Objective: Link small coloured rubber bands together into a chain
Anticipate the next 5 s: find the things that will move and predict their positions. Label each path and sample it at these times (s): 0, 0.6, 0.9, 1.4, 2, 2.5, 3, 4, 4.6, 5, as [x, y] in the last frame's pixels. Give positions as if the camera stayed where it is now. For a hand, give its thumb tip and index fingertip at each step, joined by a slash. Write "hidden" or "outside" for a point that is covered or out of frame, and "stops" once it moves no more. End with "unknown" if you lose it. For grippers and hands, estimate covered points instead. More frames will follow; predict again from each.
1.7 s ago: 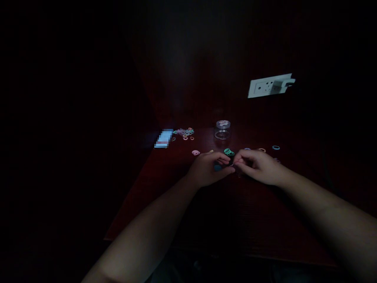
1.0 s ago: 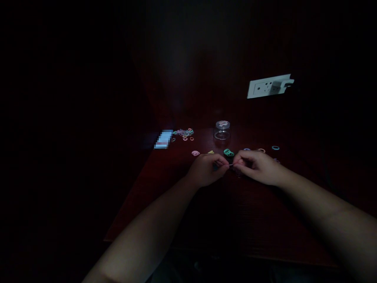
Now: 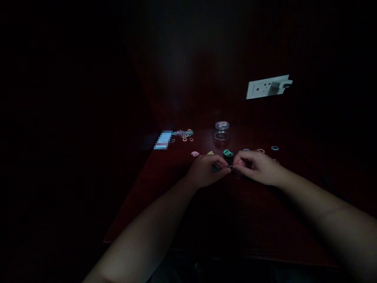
thin pink rubber band: [231, 167] [231, 166] [231, 166] [235, 166] [238, 163] [238, 165] hidden hidden hidden hidden
left hand: [231, 171]/[227, 168] [229, 169]/[228, 168] [230, 169]/[228, 169] [228, 169]/[227, 169] [227, 168]/[226, 169] [226, 167]/[226, 168] [200, 148]/[203, 149] [186, 143]/[187, 138] [183, 139]/[185, 137] [187, 138]/[185, 137]
right hand: [233, 167]/[236, 169] [233, 168]/[237, 169] [233, 167]/[238, 169] [237, 166]/[242, 168] [241, 164]/[247, 166] [240, 167]/[246, 168] [243, 156]/[245, 161] [238, 157]/[240, 163] stops

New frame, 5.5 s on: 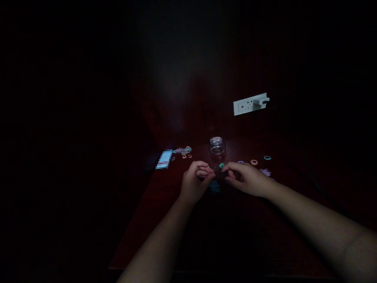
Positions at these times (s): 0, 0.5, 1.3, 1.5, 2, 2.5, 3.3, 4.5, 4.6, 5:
thin pink rubber band: [213, 172] [222, 176] [223, 176] [224, 176] [228, 171] [224, 178] stops
left hand: [215, 174]/[207, 166] [220, 179]/[213, 170] [220, 179]/[218, 172] [221, 178]/[219, 173] [215, 177]/[214, 172] [223, 181]/[222, 176] [221, 180]/[220, 181] stops
right hand: [226, 178]/[223, 175] [225, 177]/[224, 178] [227, 176]/[227, 179] [228, 176]/[228, 178] [232, 171]/[233, 174] [229, 178]/[230, 180] stops

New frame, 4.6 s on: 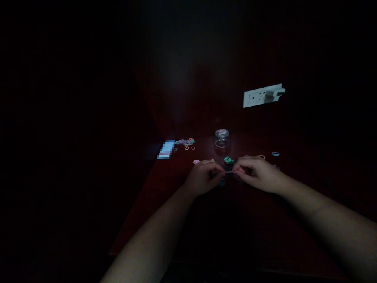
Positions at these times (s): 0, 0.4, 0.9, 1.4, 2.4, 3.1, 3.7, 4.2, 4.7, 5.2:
thin pink rubber band: [229, 172] [229, 172] [232, 169] [241, 171] hidden hidden hidden hidden hidden hidden
orange rubber band: [193, 148] [193, 148] [193, 148] [193, 148] [193, 148] [193, 148] [194, 147] [196, 149] [221, 155] [237, 166]
left hand: [224, 174]/[224, 174] [224, 174]/[224, 175] [224, 175]/[224, 175] [221, 173]/[221, 174] [217, 170]/[217, 171] [190, 156]/[191, 150] [192, 152]/[196, 147] [192, 153]/[196, 151] [216, 158]/[213, 155] [230, 168]/[224, 166]
right hand: [235, 172]/[236, 176] [235, 173]/[235, 176] [239, 171]/[240, 174] [244, 172]/[246, 175] [244, 172]/[245, 174] [245, 168]/[245, 172] [243, 166]/[244, 171] [242, 166]/[244, 171] [236, 166]/[235, 167] [235, 168]/[233, 171]

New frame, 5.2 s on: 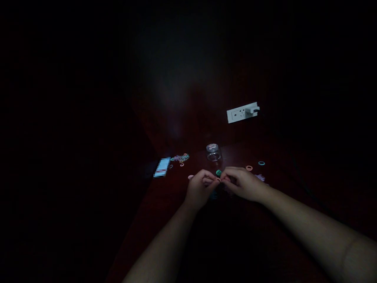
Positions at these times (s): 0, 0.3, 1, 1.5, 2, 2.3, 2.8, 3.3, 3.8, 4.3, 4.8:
orange rubber band: [220, 180] [217, 182] [216, 182] [214, 183] [214, 183] [214, 184] [214, 184] [213, 183] [214, 183] [226, 169] [217, 181]
left hand: [219, 181]/[214, 180] [222, 184]/[218, 184] [222, 185]/[220, 186] [220, 185]/[219, 184] [221, 185]/[219, 185] [220, 186]/[219, 186] [219, 184]/[217, 184] [218, 184]/[216, 184] [218, 183]/[217, 184] [215, 184]/[213, 184] [219, 185]/[219, 178]
right hand: [223, 181]/[222, 184] [222, 181]/[223, 183] [222, 183]/[225, 185] [222, 185]/[224, 185] [222, 182]/[224, 186] [222, 184]/[226, 188] [220, 185]/[227, 188] [221, 182]/[227, 187] [223, 181]/[225, 185] [232, 169]/[234, 171] [225, 178]/[227, 182]

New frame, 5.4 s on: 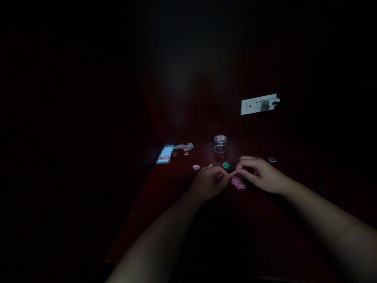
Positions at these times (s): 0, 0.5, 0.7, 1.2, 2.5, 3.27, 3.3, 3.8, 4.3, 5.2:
orange rubber band: [232, 174] [247, 155] [252, 152] [260, 157] hidden hidden hidden hidden [260, 163] [260, 163]
thick light pink rubber band: [186, 153] [186, 153] [186, 153] [186, 153] [187, 152] [188, 162] [188, 162] [186, 165] [190, 165] [229, 178]
left hand: [229, 178]/[228, 180] [222, 174]/[221, 177] [220, 174]/[219, 177] [211, 167]/[211, 169] [185, 159]/[188, 154] [187, 161]/[186, 162] [187, 161]/[186, 163] [183, 166]/[183, 166] [189, 164]/[190, 166] [228, 180]/[227, 178]
right hand: [237, 171]/[238, 176] [248, 156]/[249, 159] [254, 153]/[255, 156] [263, 157]/[264, 159] [263, 151]/[261, 153] [257, 151]/[256, 155] [257, 151]/[255, 156] [244, 160]/[244, 165] [231, 175]/[236, 181] [231, 179]/[230, 181]

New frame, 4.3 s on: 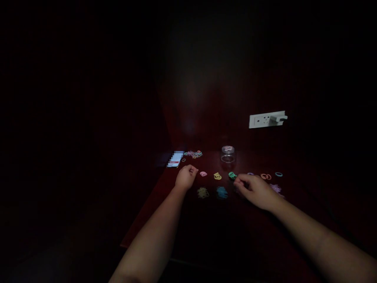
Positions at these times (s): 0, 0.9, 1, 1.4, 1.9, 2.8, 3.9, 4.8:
thick light pink rubber band: [197, 171] [231, 185] [231, 186] [231, 187] [231, 186] [232, 187] [231, 184] [229, 182]
left hand: [197, 171]/[197, 172] [231, 188]/[230, 186] [231, 187]/[230, 186] [229, 188]/[229, 188] [229, 187]/[228, 187] [232, 188]/[233, 189] [229, 185]/[232, 184] [226, 182]/[228, 181]

